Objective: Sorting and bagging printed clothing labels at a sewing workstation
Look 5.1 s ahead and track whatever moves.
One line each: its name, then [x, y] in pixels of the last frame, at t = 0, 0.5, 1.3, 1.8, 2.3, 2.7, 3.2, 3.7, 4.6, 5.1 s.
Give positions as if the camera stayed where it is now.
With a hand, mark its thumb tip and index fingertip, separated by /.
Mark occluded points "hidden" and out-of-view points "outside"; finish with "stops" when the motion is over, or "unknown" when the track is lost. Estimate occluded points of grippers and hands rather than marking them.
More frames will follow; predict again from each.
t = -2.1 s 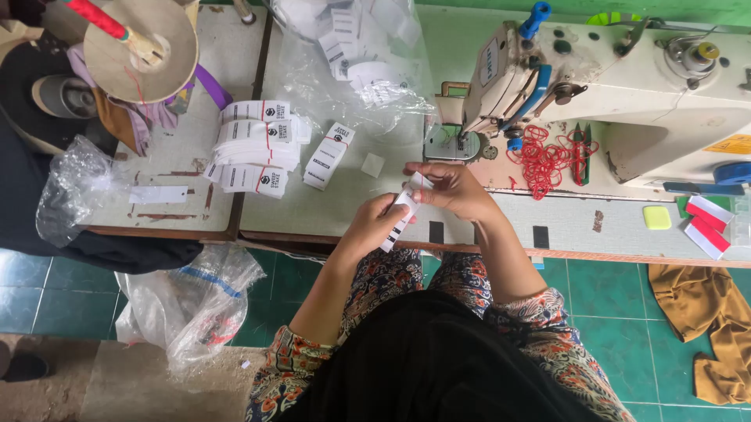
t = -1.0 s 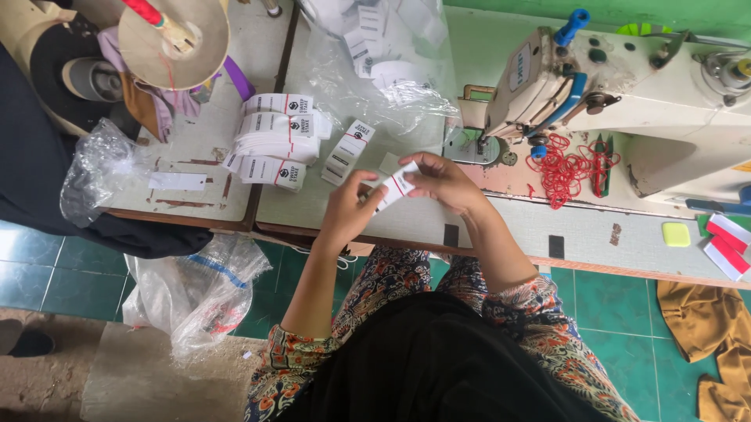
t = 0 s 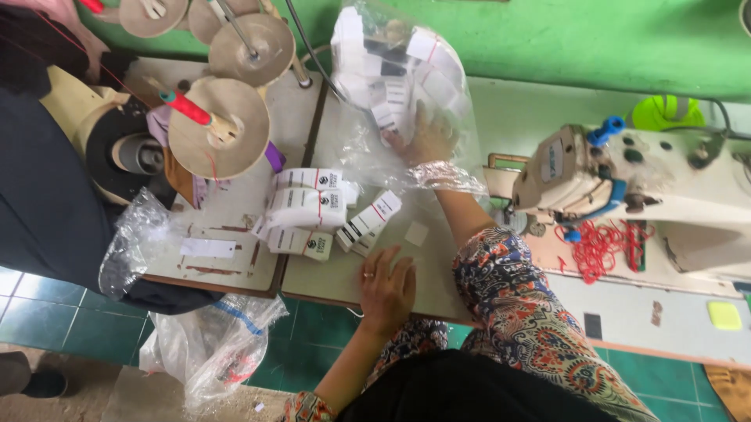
clear plastic bag of labels: [401, 100] [401, 100] [401, 100] [401, 100] [401, 100] [427, 127] [427, 150] [427, 150] [422, 124] [431, 141]
left hand: [412, 265]/[410, 259] [416, 264]/[413, 260] [426, 271]/[416, 247] [419, 250]/[408, 229] [414, 254]/[404, 233] [423, 265]/[407, 240] [422, 259]/[415, 244] [439, 249]/[428, 231] [401, 204]/[400, 188] [390, 192]/[381, 161]
right hand: [385, 135]/[421, 103] [403, 125]/[409, 100] [419, 154]/[422, 130] [403, 109]/[405, 92] [412, 114]/[410, 104] [430, 169]/[420, 157] [437, 267]/[432, 239] [444, 253]/[453, 215] [394, 140]/[398, 127] [367, 122]/[379, 124]

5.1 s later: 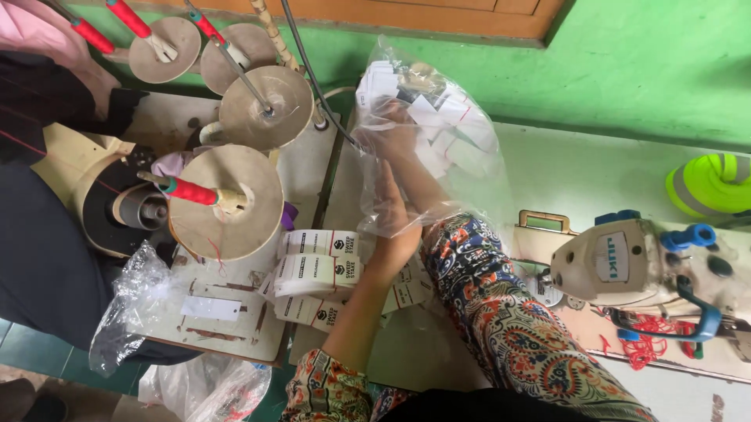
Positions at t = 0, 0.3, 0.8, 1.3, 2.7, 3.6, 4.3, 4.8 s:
clear plastic bag of labels: [427, 143] [424, 129] [417, 119] [420, 131] [445, 225] stops
handful of loose white labels: hidden hidden [370, 86] [396, 137] [419, 284] [404, 245] [426, 258] [433, 281]
left hand: [386, 195]/[376, 165] [408, 181]/[385, 165] [400, 151]/[365, 129] [401, 160]/[389, 143] [411, 261]/[422, 261] [398, 223]/[402, 217] [423, 247]/[430, 243] [414, 267]/[438, 258]
right hand: [361, 124]/[374, 126] [358, 118]/[379, 118] [367, 94]/[384, 78] [407, 151]/[424, 132] [429, 297]/[448, 256] [436, 206]/[451, 194] [458, 231]/[451, 208] [463, 294]/[464, 267]

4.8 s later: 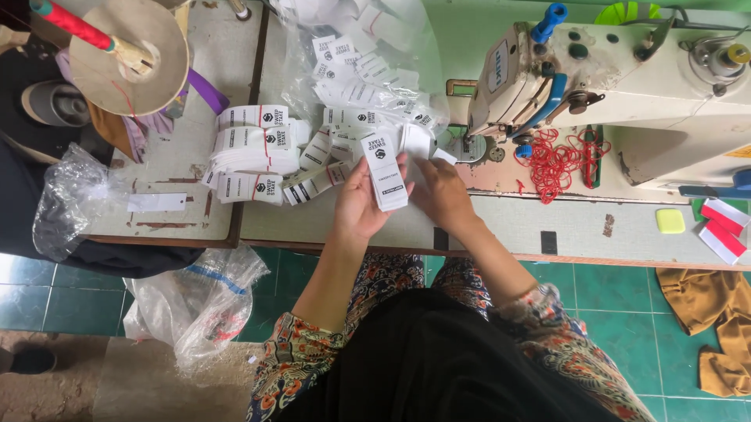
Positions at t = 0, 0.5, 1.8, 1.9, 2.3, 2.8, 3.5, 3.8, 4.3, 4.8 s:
handful of loose white labels: [385, 171] [403, 188] [382, 191] [380, 190] [395, 193] stops
white printed label: hidden hidden hidden hidden hidden hidden hidden [405, 198] [441, 182] [440, 201]
left hand: [365, 157]/[388, 150] [393, 169]/[413, 173] [379, 176]/[391, 176] [378, 175]/[392, 174] [397, 182]/[404, 179] [396, 182]/[401, 178] [407, 183]/[408, 182] [407, 183]/[409, 181] [401, 183]/[401, 179] [405, 181]/[401, 180]
right hand: [416, 187]/[415, 160] [415, 169]/[414, 140] [400, 135]/[404, 109] [404, 135]/[406, 106] [404, 174]/[404, 157] [452, 173]/[451, 167] [417, 178]/[417, 166] [418, 176]/[415, 172] [455, 154]/[453, 157] [437, 175]/[436, 172]

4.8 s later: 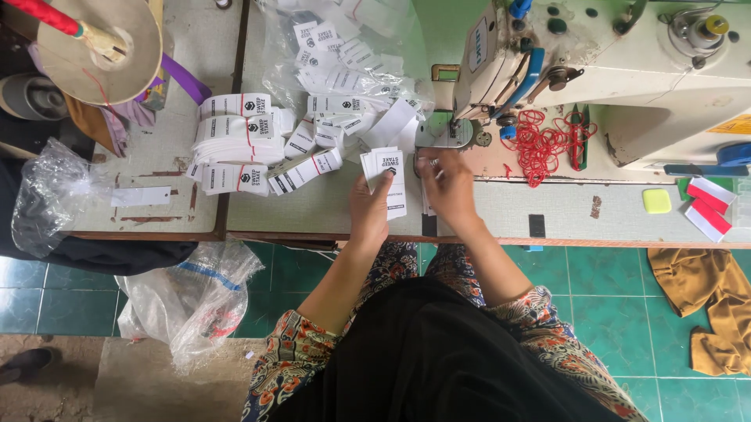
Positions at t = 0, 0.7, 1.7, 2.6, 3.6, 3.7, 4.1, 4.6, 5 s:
white printed label: hidden hidden [400, 189] [436, 176] hidden hidden hidden hidden hidden
white printed label: hidden hidden hidden hidden hidden [404, 185] [409, 190] [429, 185] [430, 195]
left hand: [391, 168]/[388, 168] [389, 170]/[388, 172] [396, 167]/[393, 168] [394, 174]/[394, 170] [398, 175]/[398, 175] [402, 176]/[401, 177] [404, 176]/[402, 177] [396, 174]/[390, 173] [406, 177]/[401, 176]
right hand: [423, 161]/[422, 158] [400, 180]/[399, 168] [408, 175]/[410, 172] [440, 163]/[441, 167] [407, 171]/[408, 156] [407, 170]/[406, 154] [416, 164]/[413, 159] [436, 156]/[432, 144] [403, 168]/[399, 150]

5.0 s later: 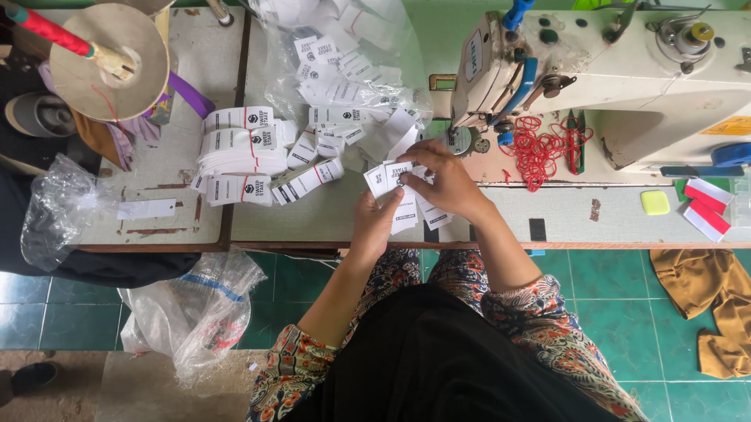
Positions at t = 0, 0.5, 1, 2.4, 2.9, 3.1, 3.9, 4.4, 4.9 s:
white printed label: [402, 193] [432, 182] hidden hidden hidden hidden hidden hidden hidden
white printed label: hidden hidden hidden hidden hidden [404, 196] [401, 199] [422, 194] hidden
left hand: [407, 185]/[402, 184] [389, 184]/[388, 183] [391, 183]/[389, 184] [399, 188]/[397, 187] [402, 189]/[401, 187] [403, 191]/[401, 189] [392, 188]/[396, 184] [384, 185]/[383, 181] [393, 183]/[394, 179]
right hand: [404, 176]/[399, 158] [444, 164]/[439, 160] [406, 169]/[406, 156] [404, 176]/[400, 169] [407, 178]/[406, 162] [407, 180]/[406, 168] [411, 174]/[410, 172] [435, 174]/[435, 170] [416, 171]/[418, 167]

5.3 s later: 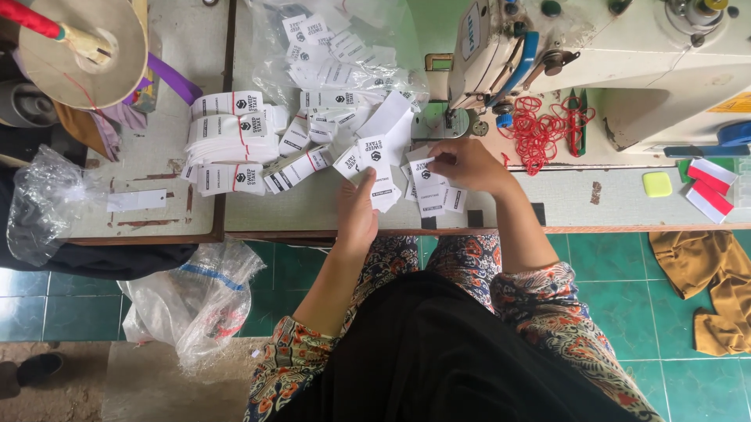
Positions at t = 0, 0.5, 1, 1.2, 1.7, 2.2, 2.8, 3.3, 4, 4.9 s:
handful of loose white labels: [372, 173] [377, 174] [387, 181] [386, 182] [384, 179] [378, 178] [387, 182] [393, 183] [391, 176] [389, 177]
white printed label: hidden hidden hidden hidden hidden hidden [402, 179] [433, 185] stops
left hand: [372, 169]/[373, 164] [382, 165]/[378, 164] [395, 172]/[392, 171] [386, 169]/[391, 167] [387, 169]/[390, 167] [379, 173]/[380, 171] [391, 171]/[398, 178] [390, 171]/[393, 177] [387, 173]/[393, 166] [385, 173]/[390, 165]
right hand: [433, 166]/[428, 159] [423, 193]/[434, 152] [406, 166]/[414, 150] [404, 171]/[410, 156] [402, 165]/[409, 159] [417, 165]/[421, 151] [411, 163]/[415, 157] [423, 158]/[424, 152] [422, 165]/[423, 152] [425, 168]/[421, 166]

